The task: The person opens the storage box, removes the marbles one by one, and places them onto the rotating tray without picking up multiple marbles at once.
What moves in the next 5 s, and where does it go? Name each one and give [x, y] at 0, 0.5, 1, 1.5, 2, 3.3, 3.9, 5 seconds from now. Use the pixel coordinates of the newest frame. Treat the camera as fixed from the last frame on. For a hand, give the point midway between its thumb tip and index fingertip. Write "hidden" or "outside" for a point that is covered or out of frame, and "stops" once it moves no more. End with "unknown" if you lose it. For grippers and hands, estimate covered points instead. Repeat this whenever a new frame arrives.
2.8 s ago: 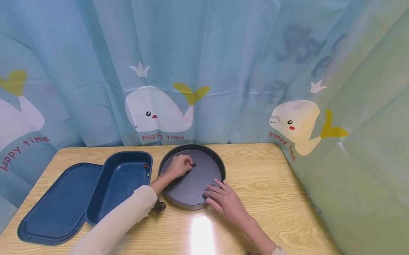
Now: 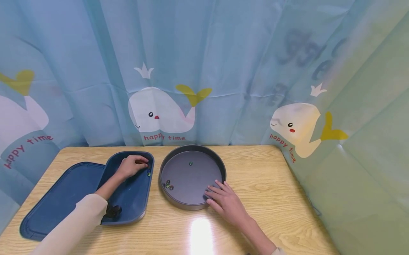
red glass marble: [147, 166] [147, 166] [147, 161] [148, 150] [166, 151] [187, 167] [189, 168] [167, 177]
left hand: [147, 164] [147, 166] [146, 161] [147, 151] [165, 152] [186, 167] [188, 169] [184, 158]

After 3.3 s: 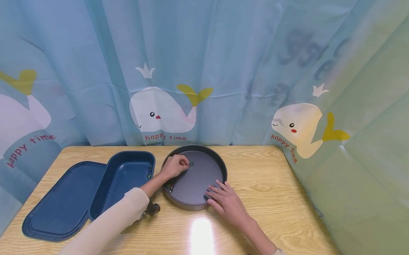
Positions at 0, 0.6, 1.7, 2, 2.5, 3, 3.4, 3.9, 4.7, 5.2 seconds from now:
red glass marble: [188, 166] [190, 168] [168, 176] stops
dark amber glass marble: hidden hidden hidden hidden [150, 169] [150, 169] [150, 168] [151, 164] [156, 152] [175, 158]
left hand: [187, 166] [189, 169] [185, 158] [169, 151] [147, 158] [149, 166] [150, 168] [150, 165] [157, 152] [174, 159]

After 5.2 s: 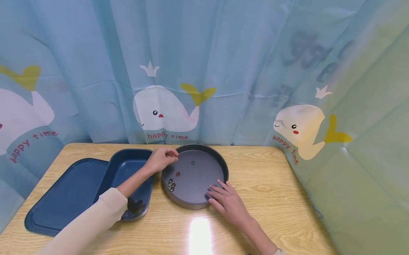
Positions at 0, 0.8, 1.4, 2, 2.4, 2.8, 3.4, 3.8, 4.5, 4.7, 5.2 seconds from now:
dark amber glass marble: [177, 157] [187, 162] [189, 165] [190, 167] [191, 167] [190, 168] [172, 176] stops
left hand: [176, 158] [187, 163] [189, 166] [190, 167] [191, 167] [191, 165] [179, 154] [161, 153] [150, 162] [149, 164] [151, 167]

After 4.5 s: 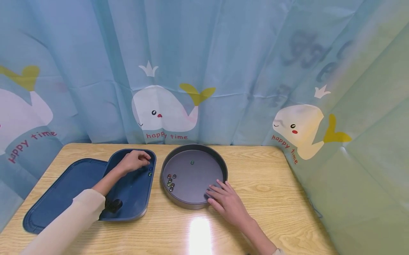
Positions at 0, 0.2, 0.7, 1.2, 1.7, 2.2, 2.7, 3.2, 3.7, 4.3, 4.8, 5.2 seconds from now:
blue glass marble: [151, 169] [151, 169] [151, 168] [151, 168] [151, 165] [150, 155] [159, 153] [181, 160] [189, 164] [190, 166] stops
left hand: [149, 163] [149, 164] [150, 167] [151, 167] [151, 165] [149, 155] [159, 153] [182, 159] [189, 164] [191, 166] stops

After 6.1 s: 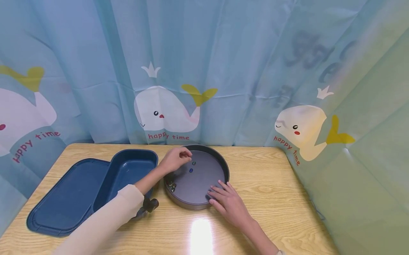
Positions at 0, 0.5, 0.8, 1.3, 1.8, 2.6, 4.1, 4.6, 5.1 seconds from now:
yellow-green glass marble: [151, 175] [151, 175] [151, 175] [152, 172] [151, 174] [150, 164] [190, 164] [192, 168] [193, 169]
left hand: [190, 158] [162, 153] [153, 161] [151, 171] [151, 175] [151, 164] [190, 166] [191, 170] [193, 170]

